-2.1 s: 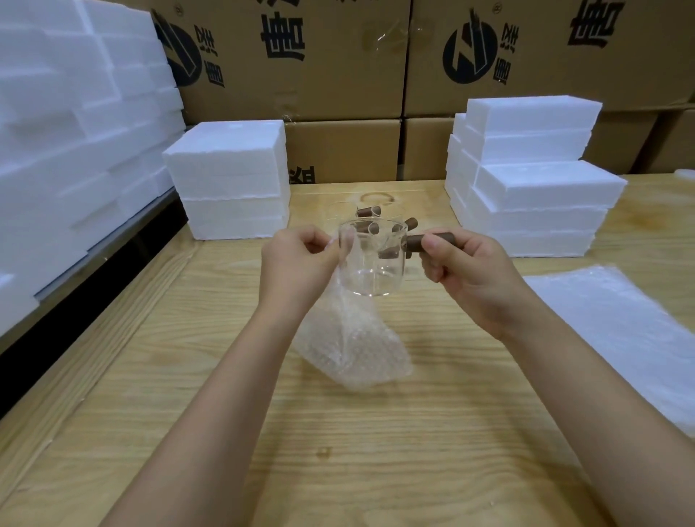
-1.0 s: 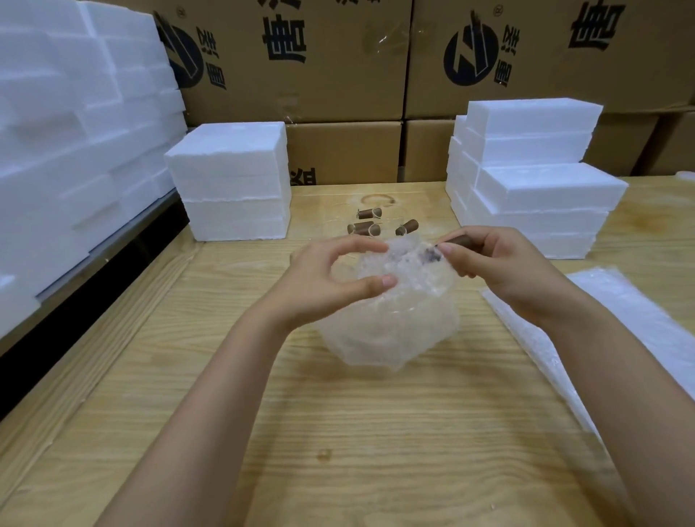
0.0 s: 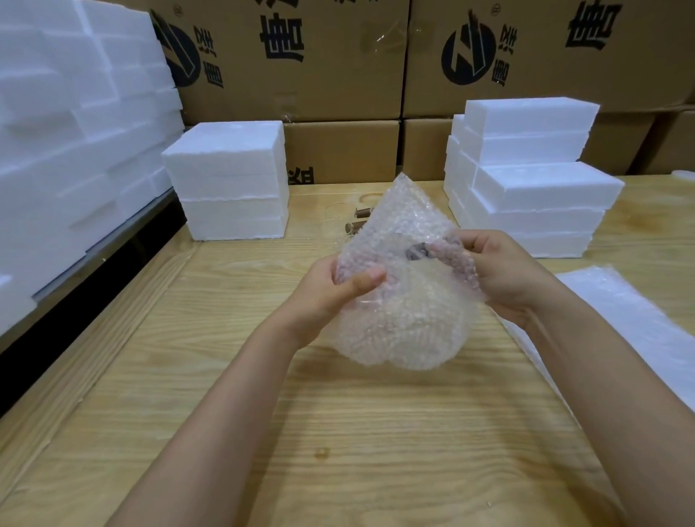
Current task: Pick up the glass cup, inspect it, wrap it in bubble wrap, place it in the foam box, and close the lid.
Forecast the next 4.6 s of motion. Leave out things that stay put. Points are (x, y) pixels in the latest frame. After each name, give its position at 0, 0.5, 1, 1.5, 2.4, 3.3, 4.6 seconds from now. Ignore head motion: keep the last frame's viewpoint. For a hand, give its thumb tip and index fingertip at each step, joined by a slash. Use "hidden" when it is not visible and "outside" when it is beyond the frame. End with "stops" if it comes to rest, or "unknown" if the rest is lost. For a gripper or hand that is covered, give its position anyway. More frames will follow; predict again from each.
glass cup with wooden handle: (402, 291) (399, 298) (391, 291) (363, 274) (381, 290) (386, 315) (379, 303)
bubble wrap pouch: (406, 283) (402, 285) (402, 269) (382, 251) (398, 241) (395, 284) (383, 306)
left hand: (392, 282)/(389, 267) (345, 240)/(371, 249) (382, 262)/(380, 252) (359, 257)/(366, 243) (375, 254)/(375, 259) (365, 262)/(374, 281) (358, 302)/(379, 259)
right hand: (429, 258)/(418, 261) (428, 284)/(416, 284) (427, 280)/(418, 282) (448, 216)/(411, 265) (419, 249)/(415, 252) (412, 276)/(403, 269) (372, 320)/(362, 268)

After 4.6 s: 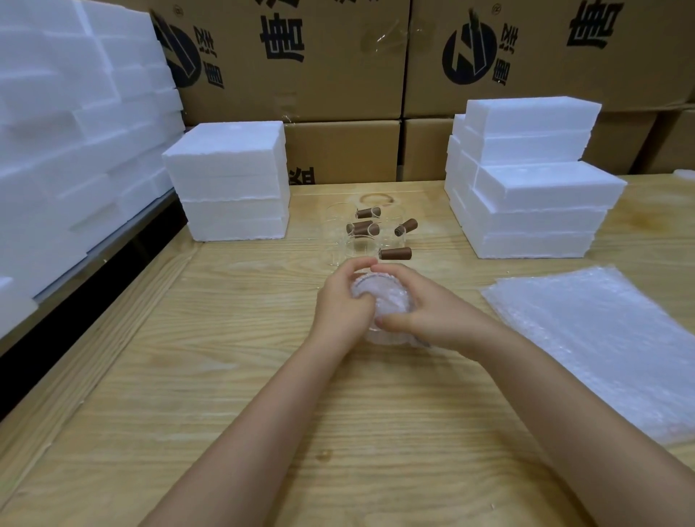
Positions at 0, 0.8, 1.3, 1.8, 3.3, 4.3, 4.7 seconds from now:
glass cup with wooden handle: (381, 304) (401, 296) (383, 293) (376, 289) stops
bubble wrap pouch: (384, 306) (401, 296) (383, 293) (386, 287) stops
white foam box tray: (549, 185) (549, 185) (549, 185) (549, 185) (544, 174) (232, 256) (385, 315)
white foam box lid: (541, 219) (541, 219) (541, 219) (541, 219) (537, 214) (221, 285) (221, 285)
left hand: (359, 303)/(381, 260) (408, 292)/(398, 268) (376, 293)/(379, 259) (400, 302)/(362, 271) (490, 166)/(480, 161) (125, 246)/(163, 245) (288, 266)/(272, 305)
right hand: (374, 321)/(363, 269) (413, 285)/(390, 270) (391, 297)/(395, 296) (415, 252)/(410, 279) (619, 168)/(599, 175) (298, 255)/(297, 272) (472, 257)/(488, 306)

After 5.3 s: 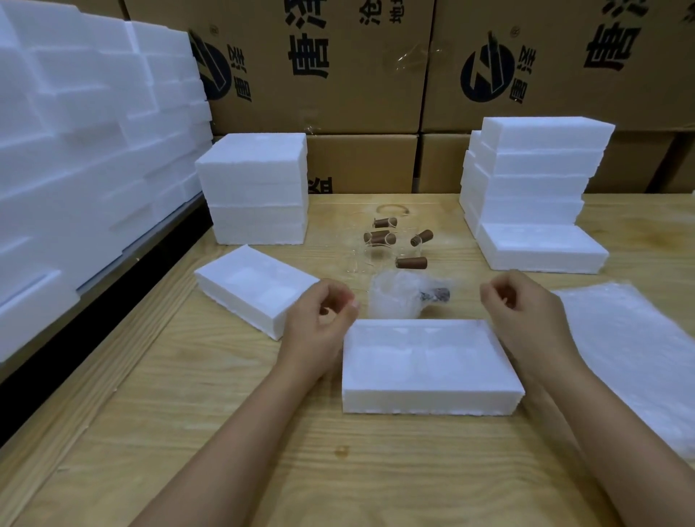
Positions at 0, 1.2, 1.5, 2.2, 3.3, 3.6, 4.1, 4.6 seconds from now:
glass cup with wooden handle: (397, 296) (389, 330) (388, 324) (389, 321) (387, 322) (387, 322) hidden hidden
bubble wrap pouch: (405, 296) (402, 328) (399, 323) (397, 321) (396, 323) (396, 323) hidden hidden
white foam box lid: (256, 288) (256, 288) (256, 288) (256, 288) (340, 237) (391, 247) (428, 299) (425, 309)
left hand: (355, 302)/(354, 305) (377, 328)/(372, 300) (369, 331)/(366, 312) (323, 290)/(325, 269) (252, 234)/(290, 219) (306, 238)/(329, 226) (342, 283)/(351, 261) (348, 291)/(356, 262)
right hand: (484, 285)/(483, 298) (439, 328)/(442, 337) (431, 327)/(426, 327) (436, 333)/(419, 304) (455, 239)/(455, 202) (461, 248)/(460, 201) (505, 304)/(466, 266) (487, 318)/(461, 286)

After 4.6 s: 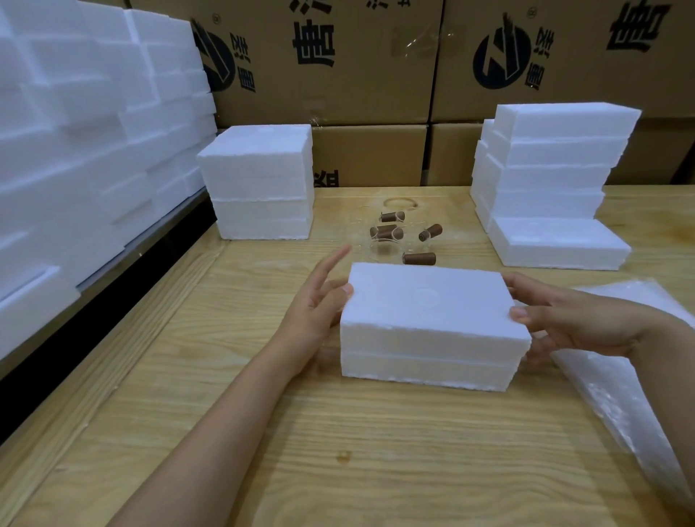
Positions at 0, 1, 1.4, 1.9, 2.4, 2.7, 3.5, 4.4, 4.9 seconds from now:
white foam box tray: (427, 367) (422, 359) (423, 356) (404, 327) (404, 317) (398, 333) (261, 281) (251, 254) (251, 254)
white foam box lid: (432, 309) (428, 309) (427, 305) (404, 281) (407, 273) (398, 284) (256, 247) (249, 222) (249, 222)
left hand: (352, 288)/(360, 258) (372, 364)/(373, 284) (361, 367)/(373, 280) (334, 332)/(350, 271) (338, 282)/(351, 262) (324, 314)/(335, 256) (225, 270)/(204, 234) (217, 254)/(160, 233) (374, 280)/(335, 240)
right hand: (499, 318)/(471, 284) (509, 338)/(467, 281) (484, 363)/(466, 274) (473, 314)/(458, 260) (475, 308)/(449, 269) (472, 323)/(453, 259) (300, 283)/(321, 219) (282, 268)/(302, 236) (457, 268)/(451, 258)

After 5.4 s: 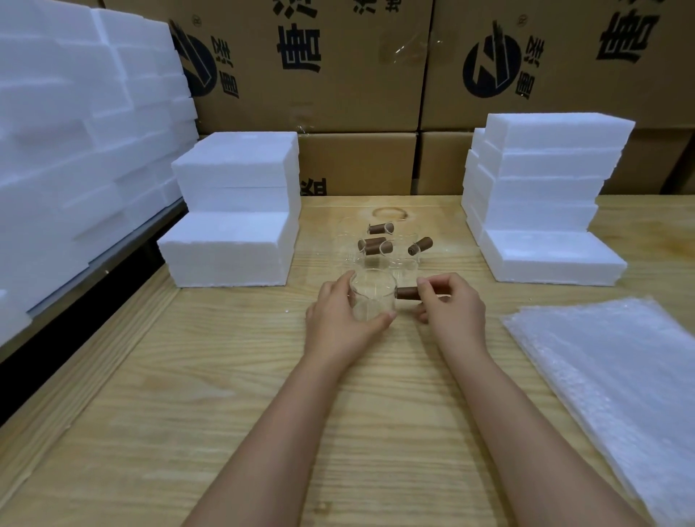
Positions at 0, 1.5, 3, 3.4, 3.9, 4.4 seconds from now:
glass cup with wooden handle: (375, 294) (378, 293) (385, 296) (386, 289) (397, 294) (398, 295)
left hand: (394, 307)/(355, 268) (386, 309)/(369, 256) (388, 323)/(384, 267) (411, 315)/(381, 257) (417, 324)/(386, 238) (416, 327)/(398, 265)
right hand: (421, 277)/(421, 284) (353, 276)/(399, 269) (366, 319)/(395, 284) (426, 287)/(416, 280) (433, 264)/(418, 286) (428, 251)/(419, 277)

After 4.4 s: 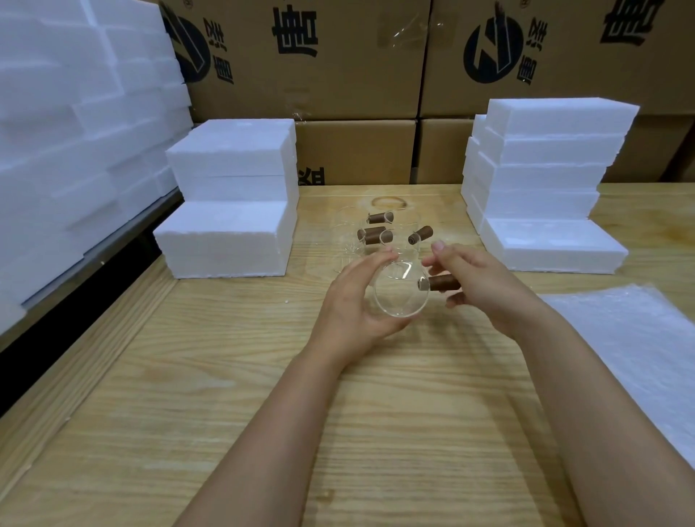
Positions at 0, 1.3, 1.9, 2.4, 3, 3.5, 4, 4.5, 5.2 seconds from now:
glass cup with wooden handle: (399, 284) (389, 281) (382, 280) (384, 278) (395, 284) (397, 267) (392, 256) (392, 251) (403, 248)
left hand: (417, 315)/(399, 253) (415, 308)/(395, 250) (408, 307)/(396, 247) (408, 305)/(386, 244) (421, 305)/(397, 242) (390, 269)/(381, 250) (388, 271)/(373, 243) (386, 265)/(388, 262) (384, 266)/(382, 255)
right hand: (430, 239)/(419, 266) (391, 308)/(402, 271) (387, 249)/(403, 266) (369, 283)/(399, 267) (441, 242)/(431, 270) (441, 247)/(439, 257) (397, 268)/(408, 260) (418, 256)/(399, 256) (419, 253)/(418, 244)

